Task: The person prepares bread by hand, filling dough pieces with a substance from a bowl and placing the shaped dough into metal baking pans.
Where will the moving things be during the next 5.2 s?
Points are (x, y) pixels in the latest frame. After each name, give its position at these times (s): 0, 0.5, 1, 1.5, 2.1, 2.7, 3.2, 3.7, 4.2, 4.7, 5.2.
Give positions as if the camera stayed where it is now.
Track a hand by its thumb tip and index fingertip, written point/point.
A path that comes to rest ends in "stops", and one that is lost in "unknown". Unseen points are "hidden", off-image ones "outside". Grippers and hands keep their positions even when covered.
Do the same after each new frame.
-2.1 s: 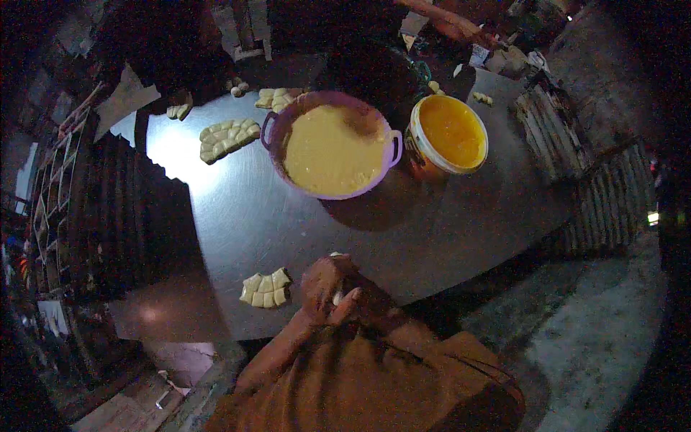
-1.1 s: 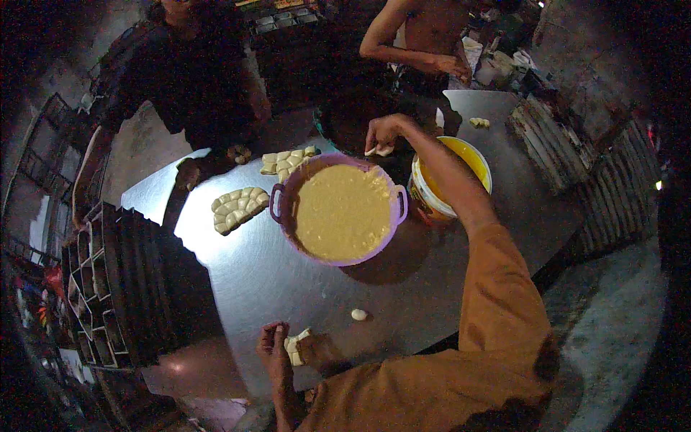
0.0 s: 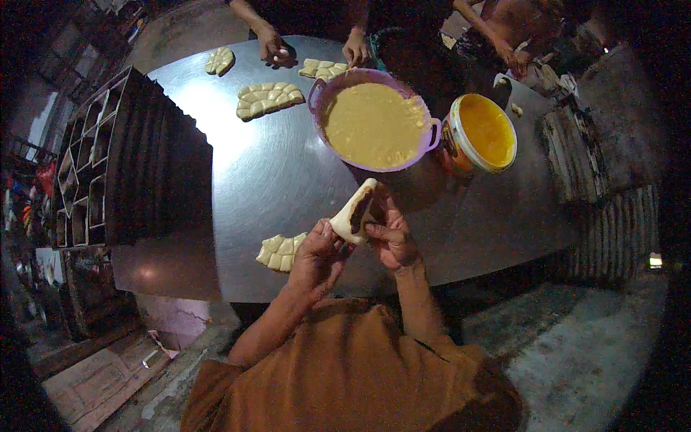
filled dough ball: (354, 213) (323, 226) (322, 251) (317, 238) (325, 244) (331, 249) (337, 251) (352, 275) (345, 258) hidden hidden
left hand: (330, 222)/(340, 220) (323, 232)/(318, 225) (312, 232)/(320, 234) (311, 242)/(314, 228) (321, 239)/(325, 234) (325, 251)/(327, 246) (329, 252)/(331, 248) (347, 273)/(345, 265) (344, 259)/(337, 228) (277, 251)/(278, 236) (294, 259)/(294, 239)
right hand: (366, 229)/(370, 185) (343, 255)/(331, 238) (343, 250)/(335, 242) (325, 246)/(329, 233) (331, 255)/(327, 245) (339, 261)/(337, 253) (338, 256)/(341, 241) (356, 270)/(355, 270) (353, 258)/(356, 246) (338, 246)/(332, 231) (343, 237)/(337, 231)

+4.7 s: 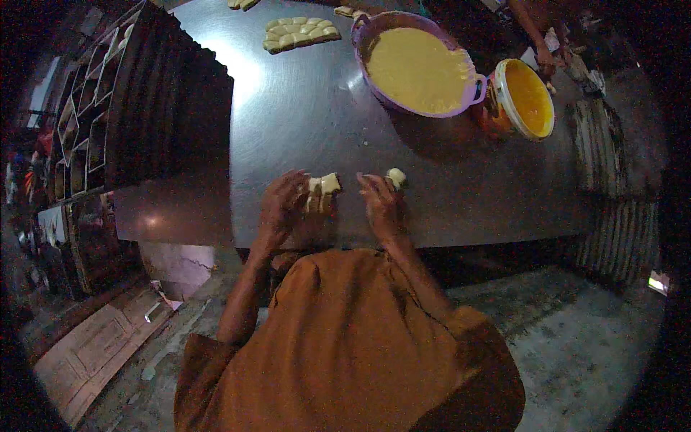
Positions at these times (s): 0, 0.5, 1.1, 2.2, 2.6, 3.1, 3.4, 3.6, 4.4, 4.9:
filled dough ball: hidden (344, 186) (355, 189) (427, 121) (454, 96) (443, 111) (451, 110) (427, 109) (369, 150) (376, 180)
left hand: (299, 193)/(302, 177) (315, 204)/(318, 182) (315, 202)/(313, 180) (424, 230)/(424, 200) (367, 170)/(371, 166) (340, 173)/(343, 173) (356, 167)/(360, 166) (384, 152)/(397, 149) (358, 144)/(358, 142) (368, 176)/(368, 174)
right hand: (366, 192)/(360, 175) (372, 183)/(367, 175) (364, 191)/(357, 179) (390, 206)/(383, 197) (467, 107)/(461, 102) (454, 112)/(450, 107) (457, 108)/(445, 103) (436, 112)/(415, 91) (387, 171)/(381, 154) (391, 185)/(381, 166)

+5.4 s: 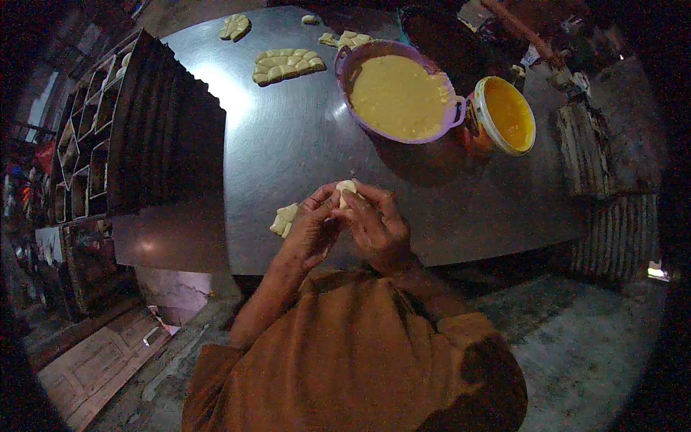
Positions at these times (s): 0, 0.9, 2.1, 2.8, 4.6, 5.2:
filled dough ball: (345, 192) (348, 197) (382, 208) (393, 210) stops
filled dough ball: hidden hidden hidden hidden (491, 198) (509, 148)
left hand: (335, 193)/(344, 186) (346, 196)/(351, 193) (383, 210)/(386, 170) (289, 220)/(289, 207) (475, 223)/(471, 195) (356, 219)/(356, 215)
right hand: (347, 211)/(347, 188) (360, 212)/(353, 201) (392, 213)/(389, 200) (344, 239)/(338, 228) (485, 203)/(484, 187) (516, 145)/(510, 143)

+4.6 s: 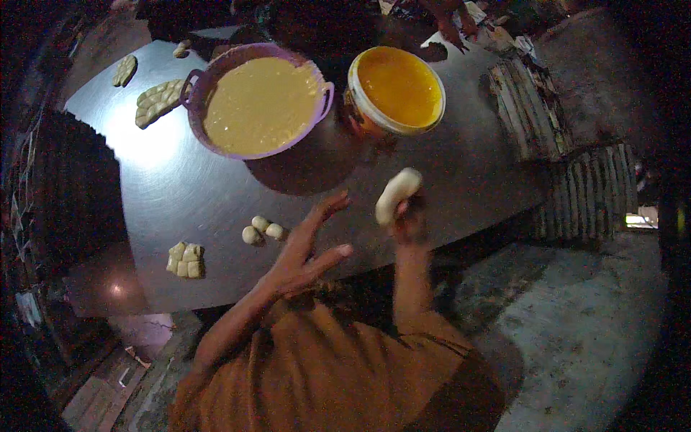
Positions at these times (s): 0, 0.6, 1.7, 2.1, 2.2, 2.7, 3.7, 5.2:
filled dough ball: (397, 194) (422, 128) (244, 218) (203, 244) (205, 254) (180, 262) (203, 261) (278, 239)
left hand: (350, 239)/(344, 203) (231, 250)/(234, 245) (212, 218)/(228, 218) (202, 249)/(199, 237) (197, 258)/(200, 247) (175, 247)/(190, 246) (199, 258)/(208, 247) (250, 229)/(247, 230)
right hand: (390, 201)/(386, 183) (432, 122)/(423, 122) (268, 233)/(268, 197) (232, 248)/(212, 235) (227, 249)/(208, 235) (192, 268)/(172, 253) (219, 266)/(203, 261) (279, 247)/(282, 238)

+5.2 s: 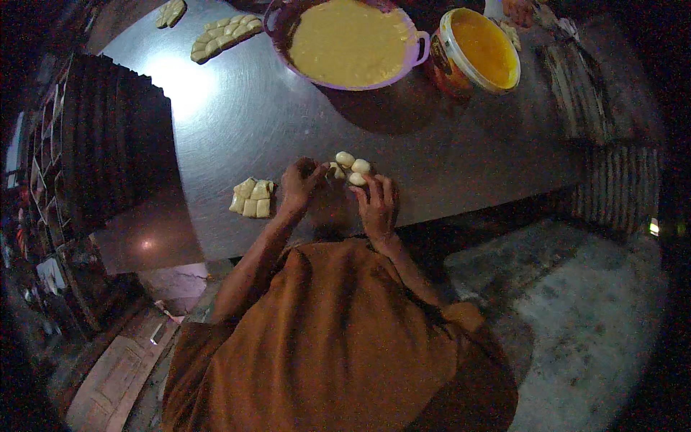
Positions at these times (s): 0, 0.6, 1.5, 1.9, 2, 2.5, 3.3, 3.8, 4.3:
filled dough ball: (336, 170) (330, 180) (327, 193) (321, 191) (323, 194) (326, 198) (335, 164) (347, 165) (338, 171)
left hand: (326, 167)/(320, 170) (323, 186)/(319, 177) (317, 191)/(320, 181) (316, 188)/(321, 184) (318, 191)/(324, 187) (327, 202)/(327, 200) (327, 171)/(329, 154) (340, 170)/(348, 153) (241, 187)/(233, 173)
right hand: (357, 187)/(361, 178) (356, 188)/(358, 175) (336, 191)/(334, 185) (331, 199)/(329, 189) (334, 197)/(330, 191) (336, 198)/(333, 192) (339, 178)/(341, 161) (360, 188)/(364, 157) (298, 190)/(291, 176)

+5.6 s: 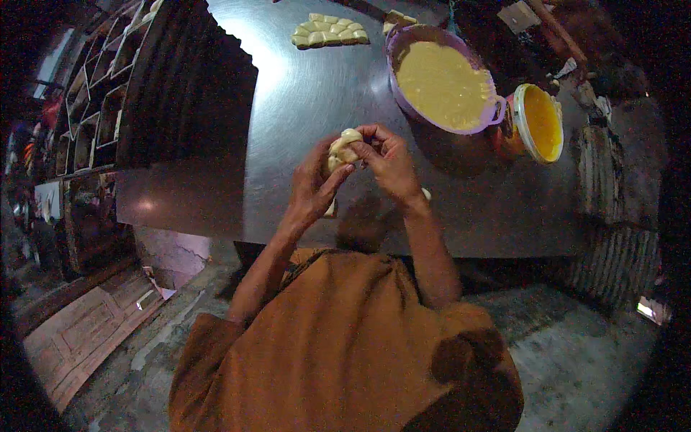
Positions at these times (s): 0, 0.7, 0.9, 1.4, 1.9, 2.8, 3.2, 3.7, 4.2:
filled dough ball: (403, 192) (403, 192) (403, 192) (403, 192) (401, 192) (176, 101) (150, 110) (131, 118) hidden
filled dough ball: (422, 194) (422, 194) (422, 194) (422, 194) (346, 158) (176, 100) (158, 100) (144, 100) hidden
filled dough ball: (419, 204) (419, 204) (419, 204) (419, 204) (341, 165) (174, 101) (157, 108) (144, 114) hidden
filled dough ball: (411, 183) (411, 183) (411, 183) (411, 183) (405, 183) (177, 100) (151, 102) (131, 105) hidden
small dough piece: (338, 160) (327, 181) (345, 191) (359, 202) (361, 192) (361, 192) (361, 192) (361, 192) hidden
left hand: (348, 168)/(341, 150) (296, 155)/(341, 160) (318, 157)/(351, 164) (353, 175)/(358, 169) (255, 183)/(257, 179) (245, 196)/(239, 189) (250, 203)/(244, 196) (249, 208)/(243, 204) (343, 174)/(339, 161)
right hand: (356, 143)/(355, 134) (337, 193)/(325, 173) (348, 197)/(340, 177) (358, 209)/(357, 192) (386, 199)/(403, 173) (137, 127)/(144, 104) (122, 129)/(122, 114) (345, 151)/(350, 135) (347, 190)/(352, 175)

